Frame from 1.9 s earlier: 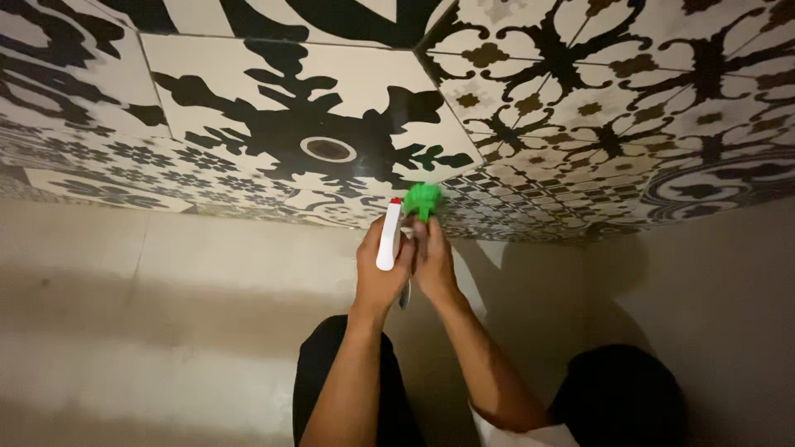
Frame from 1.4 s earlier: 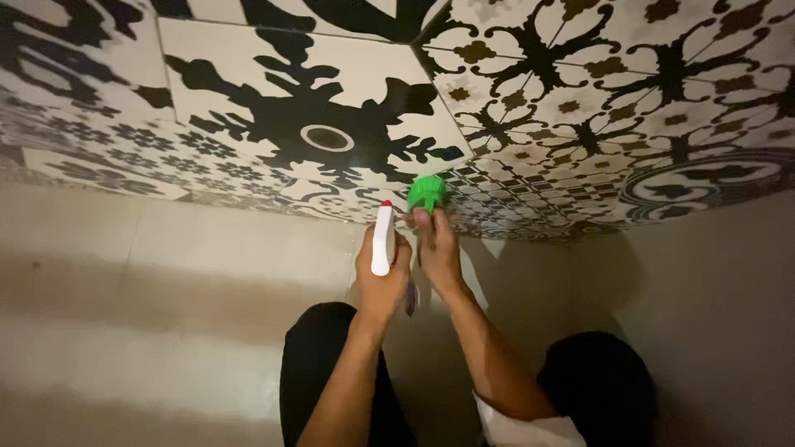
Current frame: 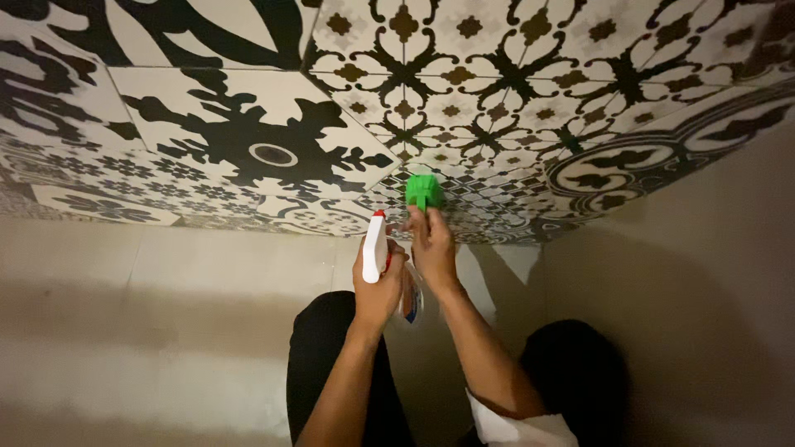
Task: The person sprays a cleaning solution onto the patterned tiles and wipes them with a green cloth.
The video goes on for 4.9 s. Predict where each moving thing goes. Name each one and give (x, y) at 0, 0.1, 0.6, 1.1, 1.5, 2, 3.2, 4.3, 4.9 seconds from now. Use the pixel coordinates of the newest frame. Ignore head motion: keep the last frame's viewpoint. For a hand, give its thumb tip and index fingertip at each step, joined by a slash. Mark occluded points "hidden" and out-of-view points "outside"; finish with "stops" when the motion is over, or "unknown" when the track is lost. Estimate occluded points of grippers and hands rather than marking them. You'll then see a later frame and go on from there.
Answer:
spray bottle with white head and red nozzle: (383, 258) (385, 259) (412, 261) (443, 260) (470, 260) (479, 264) (502, 254) (435, 250) (439, 248)
green scrub brush: (424, 192) (430, 183) (473, 178) (519, 177) (538, 186) (545, 185) (545, 213) (543, 192) (539, 199)
left hand: (398, 255)/(394, 239) (402, 256)/(397, 236) (427, 258)/(423, 237) (460, 257)/(460, 243) (485, 262)/(487, 249) (493, 266)/(492, 255) (520, 251)/(513, 243) (455, 252)/(451, 241) (458, 249)/(457, 240)
right hand: (416, 214)/(410, 210) (424, 206)/(413, 202) (475, 201)/(458, 198) (524, 198)/(504, 194) (537, 205)/(520, 206) (533, 206)/(527, 201) (559, 223)/(540, 228) (559, 203)/(538, 212) (551, 207)/(539, 208)

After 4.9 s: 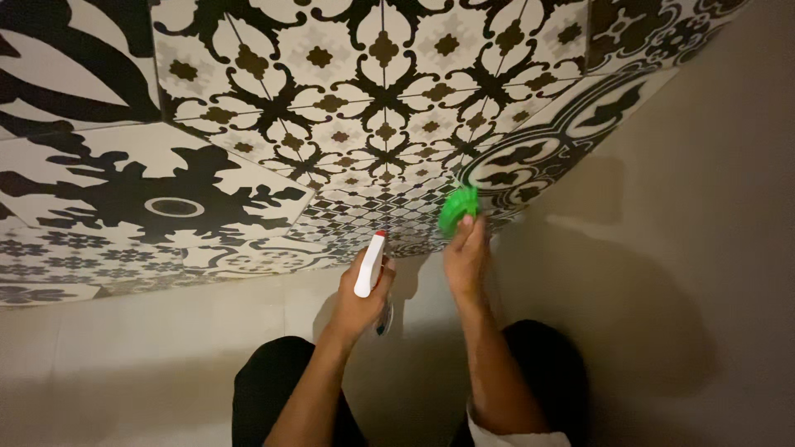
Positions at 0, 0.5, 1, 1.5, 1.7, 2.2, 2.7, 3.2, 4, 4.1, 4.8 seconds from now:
spray bottle with white head and red nozzle: (373, 276) (372, 278) (372, 278) (368, 282) (360, 279) (333, 282) (299, 282) (279, 289) (309, 294) (312, 295) (278, 289)
green scrub brush: (458, 210) (446, 214) (445, 200) (428, 202) (409, 226) (370, 233) (344, 239) (316, 246) (323, 235) (328, 243) (318, 251)
left hand: (392, 273)/(389, 264) (391, 271)/(388, 263) (388, 269)/(387, 256) (384, 273)/(381, 256) (380, 272)/(373, 253) (347, 276)/(345, 260) (311, 277)/(305, 262) (292, 281)/(284, 267) (322, 291)/(321, 289) (325, 291)/(322, 279) (286, 282)/(277, 267)
right hand: (469, 216)/(461, 219) (453, 223)/(447, 231) (451, 210)/(442, 211) (439, 215)/(438, 214) (413, 241)/(413, 249) (373, 244)/(372, 251) (345, 257)/(344, 256) (312, 260)/(317, 263) (325, 256)/(323, 256) (329, 261)/(331, 269) (313, 268)/(317, 275)

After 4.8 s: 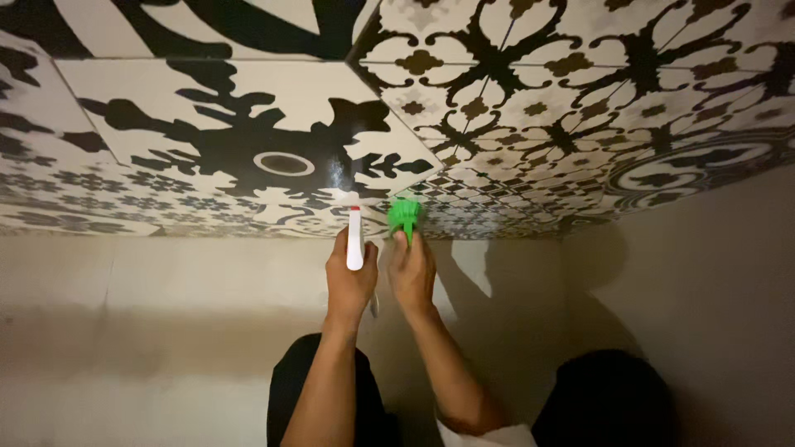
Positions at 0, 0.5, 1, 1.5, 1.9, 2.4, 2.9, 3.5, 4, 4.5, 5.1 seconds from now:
spray bottle with white head and red nozzle: (359, 252) (363, 248) (363, 249) (374, 251) (383, 250) (392, 249) (399, 249) (416, 253) (435, 255) (453, 256) (558, 268)
green scrub brush: (404, 216) (393, 218) (397, 213) (429, 216) (432, 217) (441, 213) (455, 219) (470, 212) (492, 223) (515, 225) (660, 235)
left hand: (370, 246)/(359, 227) (374, 244)/(363, 224) (374, 242)/(362, 221) (385, 242)/(374, 222) (398, 243)/(384, 224) (407, 242)/(395, 221) (415, 243)/(404, 219) (430, 247)/(419, 224) (452, 251)/(443, 227) (471, 254)/(462, 229) (578, 266)/(571, 256)
right hand: (398, 234)/(397, 242) (389, 235)/(385, 243) (395, 233)/(388, 234) (428, 234)/(423, 236) (432, 236)/(423, 237) (445, 231)/(434, 233) (457, 235)/(447, 240) (474, 232)/(462, 235) (495, 235)/(486, 242) (520, 235)/(515, 237) (684, 239)/(656, 250)

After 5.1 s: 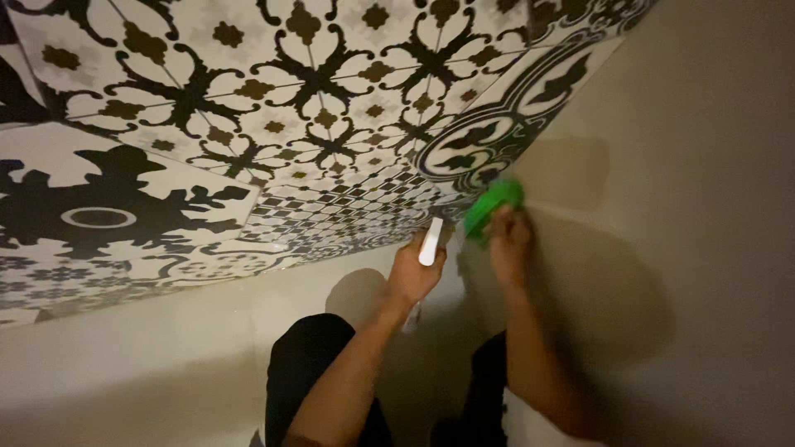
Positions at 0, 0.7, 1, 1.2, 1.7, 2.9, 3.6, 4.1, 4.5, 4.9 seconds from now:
spray bottle with white head and red nozzle: (426, 257) (451, 238) (454, 235) (454, 234) (424, 228) (392, 265) (392, 270) (400, 256) (377, 176) (378, 174)
green scrub brush: (493, 207) (505, 193) (502, 196) (499, 193) (491, 177) (447, 163) (440, 166) (441, 171) (446, 160) (455, 122)
left hand: (440, 250)/(436, 244) (467, 227)/(461, 230) (479, 222)/(469, 222) (472, 220)/(467, 224) (441, 215)/(437, 218) (410, 251)/(406, 248) (405, 257)/(399, 260) (421, 242)/(412, 216) (401, 161)/(390, 146) (400, 157)/(394, 147)
right hand: (507, 207)/(497, 221) (524, 193)/(513, 210) (515, 194)/(507, 214) (510, 195)/(505, 215) (502, 185)/(494, 209) (453, 171)/(451, 169) (440, 179)/(437, 185) (439, 186)/(440, 188) (443, 175)/(446, 188) (455, 138)/(454, 157)

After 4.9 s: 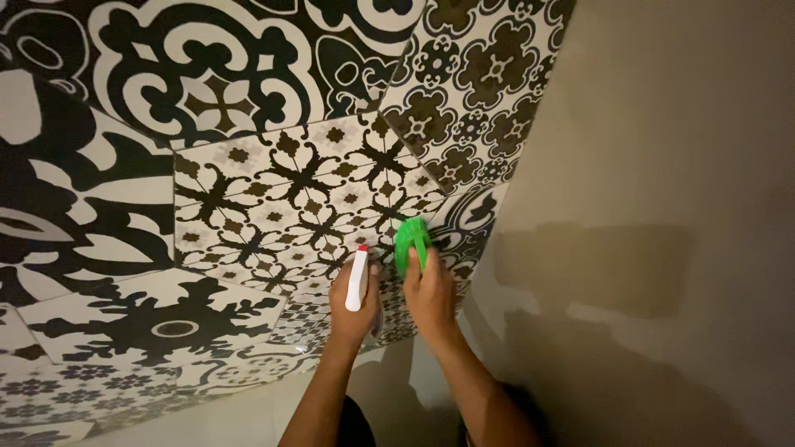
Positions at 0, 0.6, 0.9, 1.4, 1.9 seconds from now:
green scrub brush: (411, 243) (417, 255) (418, 245) (431, 246) (453, 227)
right hand: (412, 255)/(415, 268) (417, 262)/(420, 274) (420, 251)/(422, 267) (436, 248)/(434, 263) (460, 228)/(458, 240)

